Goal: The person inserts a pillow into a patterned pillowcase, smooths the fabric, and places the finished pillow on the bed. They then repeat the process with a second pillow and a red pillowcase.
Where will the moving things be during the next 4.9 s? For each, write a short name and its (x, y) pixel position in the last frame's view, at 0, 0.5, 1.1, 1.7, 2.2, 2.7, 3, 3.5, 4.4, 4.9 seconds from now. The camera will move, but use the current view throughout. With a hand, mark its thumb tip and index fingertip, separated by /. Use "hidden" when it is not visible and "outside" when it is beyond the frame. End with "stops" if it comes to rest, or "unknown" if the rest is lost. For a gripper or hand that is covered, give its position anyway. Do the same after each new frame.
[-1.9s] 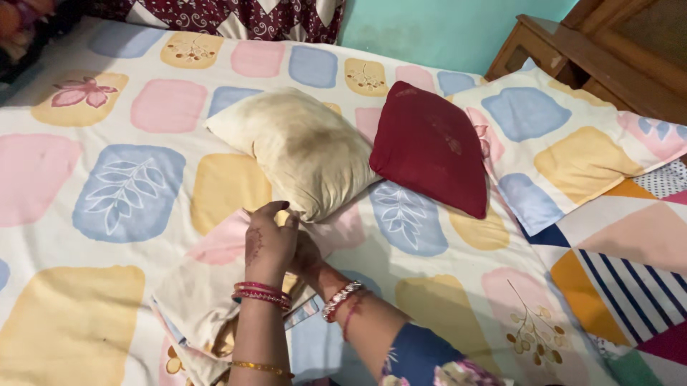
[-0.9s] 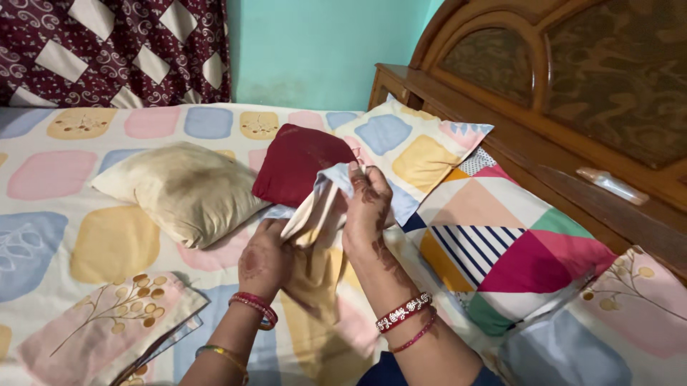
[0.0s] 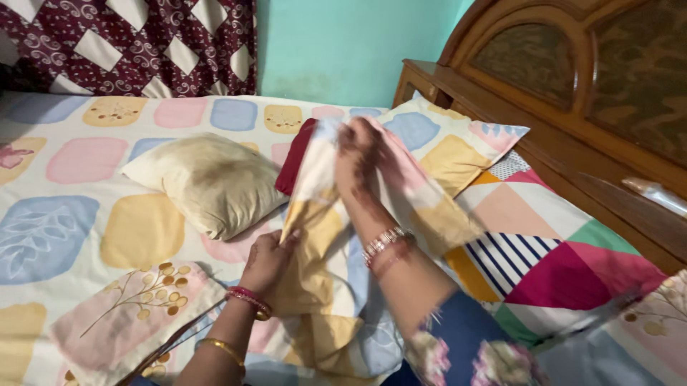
dark red pillow: (293, 161) (293, 161) (293, 161) (293, 161) (293, 161) (293, 161) (293, 161) (352, 157) (353, 183) (372, 243)
pastel patterned pillowcase: (327, 231) (268, 251) (260, 241) (262, 252) stops
left hand: (295, 234)/(294, 247) (263, 261)/(231, 239) (281, 283)/(267, 261) (271, 220)/(256, 190) (195, 188)/(180, 164) (273, 218)/(268, 195) (309, 226)/(309, 200) (300, 189)/(279, 181) (294, 238)/(286, 242) (287, 299)/(284, 293)
right hand: (330, 130)/(337, 136) (283, 234)/(282, 222) (316, 267)/(323, 250) (295, 193)/(300, 170) (261, 164)/(261, 139) (299, 179)/(303, 156) (346, 204)/(350, 185) (361, 218)/(374, 187) (385, 254)/(386, 255) (398, 313)/(398, 318)

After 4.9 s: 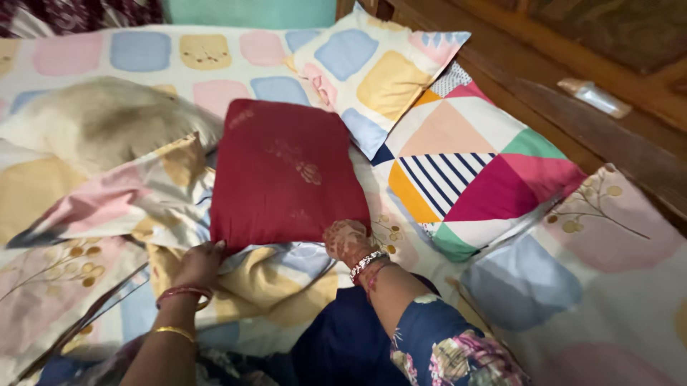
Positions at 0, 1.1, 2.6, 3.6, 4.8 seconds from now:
dark red pillow: (286, 175) (291, 239) (250, 245) (303, 217) (337, 307)
left hand: (222, 247)/(221, 242) (139, 69)/(160, 121) (195, 201)/(219, 189) (224, 111)/(198, 103) (213, 281)/(216, 271)
right hand: (336, 240)/(337, 245) (271, 65)/(284, 63) (193, 156)/(180, 119) (378, 135)/(376, 161) (274, 204)/(278, 198)

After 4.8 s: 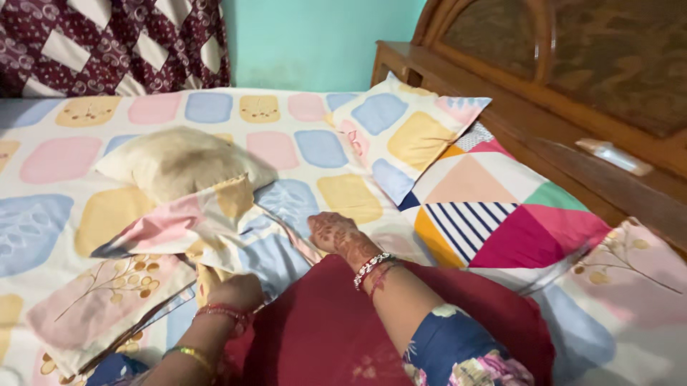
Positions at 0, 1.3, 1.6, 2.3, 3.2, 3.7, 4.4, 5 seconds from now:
dark red pillow: (360, 332) (345, 346) (348, 338) (340, 335) (353, 348) (383, 300) (360, 331) (382, 314)
pastel patterned pillowcase: (220, 236) (209, 228) (209, 228) (207, 218) (224, 225) (220, 230) (206, 235) (221, 232)
left hand: (250, 299)/(253, 291) (269, 297)/(278, 274) (263, 265)/(267, 261) (272, 222)/(270, 215) (245, 264)/(234, 260) (216, 265)/(201, 271) (244, 246)/(242, 238) (277, 244)/(274, 229)
right hand: (311, 234)/(314, 230) (308, 252)/(326, 247) (303, 240)/(316, 235) (271, 248)/(278, 236) (283, 244)/(289, 242) (223, 332)/(231, 315) (264, 255)/(260, 231) (290, 252)/(290, 237)

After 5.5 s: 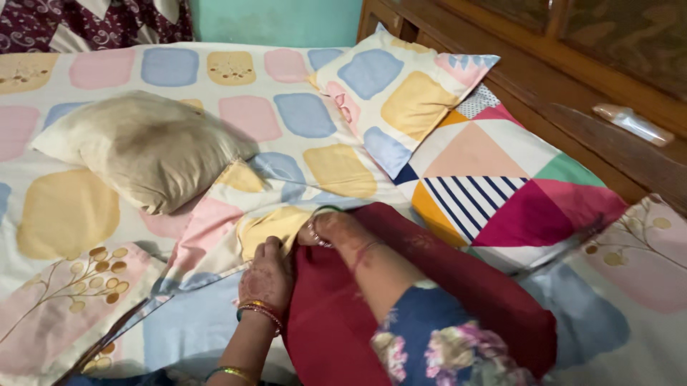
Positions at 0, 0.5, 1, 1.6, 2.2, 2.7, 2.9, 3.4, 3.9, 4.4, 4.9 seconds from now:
dark red pillow: (392, 295) (381, 316) (368, 301) (358, 318) (327, 304) (334, 298) (342, 282) (349, 271) (349, 266) (349, 257) (284, 244)
pastel patterned pillowcase: (236, 225) (253, 227) (234, 224) (232, 227) (253, 170) (269, 188) (268, 185) (271, 190) (277, 176) (254, 159) (237, 113)
left hand: (284, 259)/(278, 246) (295, 255)/(302, 239) (309, 187)/(314, 178) (324, 177)/(322, 167) (320, 178)/(322, 167) (256, 228)/(251, 220) (234, 235)/(225, 231) (226, 239)/(218, 251) (238, 242)/(238, 231) (257, 179)/(258, 177) (264, 133)/(259, 125)
right hand: (305, 244)/(304, 230) (368, 227)/(396, 223) (345, 217)/(363, 201) (323, 227)/(316, 217) (303, 198)/(305, 193) (311, 219)/(333, 198) (265, 239)/(287, 203) (244, 309)/(241, 254) (249, 280)/(245, 257) (302, 199)/(302, 201) (279, 189)/(273, 171)

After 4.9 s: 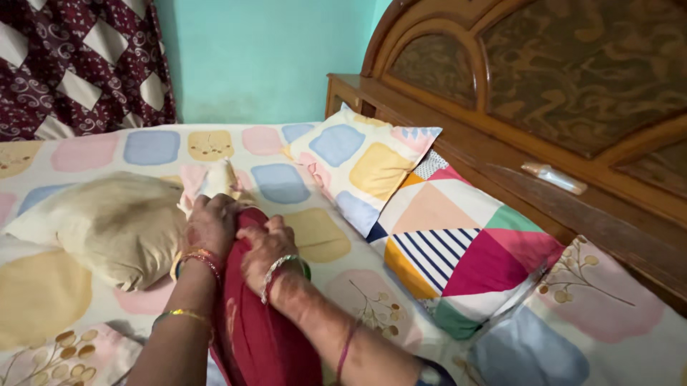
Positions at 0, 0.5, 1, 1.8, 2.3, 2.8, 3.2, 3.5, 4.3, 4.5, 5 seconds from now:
dark red pillow: (258, 311) (256, 335) (282, 347) (285, 349) (270, 355) (271, 344) (262, 358) (270, 367) (268, 385) outside (220, 354)
pastel patterned pillowcase: (213, 188) (206, 200) (211, 215) (200, 231) (173, 230) (237, 194) (224, 251) (228, 246) (235, 258) (226, 268) (222, 263)
left hand: (237, 204)/(233, 196) (231, 213)/(230, 219) (241, 270)/(239, 240) (247, 291)/(234, 291) (235, 231)/(233, 225) (262, 228)/(260, 238) (211, 300)/(204, 302) (229, 275)/(233, 263) (268, 294)/(271, 279) (280, 285)/(284, 273) (306, 270)/(299, 259)
right hand: (252, 256)/(246, 239) (237, 266)/(240, 239) (258, 260)/(255, 248) (249, 265)/(259, 234) (236, 290)/(231, 258) (244, 266)/(250, 248) (222, 313)/(217, 300) (234, 324)/(246, 286) (285, 294)/(312, 275) (281, 295)/(313, 294) (299, 278)/(300, 295)

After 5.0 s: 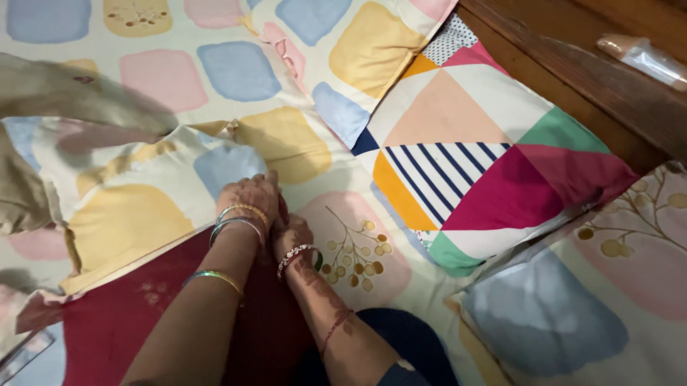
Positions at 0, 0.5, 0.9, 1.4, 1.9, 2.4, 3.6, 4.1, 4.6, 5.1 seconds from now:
dark red pillow: (172, 300) (170, 318) (101, 347) (115, 351) (124, 370) (111, 372) (148, 370) outside outside outside
pastel patterned pillowcase: (150, 193) (93, 76) (50, 130) (20, 156) outside outside outside outside outside outside
left hand: (275, 198)/(267, 181) (38, 104)/(51, 115) outside outside outside/(5, 245) outside (17, 307)/outside (74, 289)/(81, 265) (29, 299)/(35, 288) outside
right hand: (270, 205)/(276, 223) (65, 180)/(113, 165) outside/(23, 197) (42, 310)/(45, 237) outside outside (25, 296)/(46, 248) (84, 337)/(119, 285) (137, 300)/(125, 267) outside

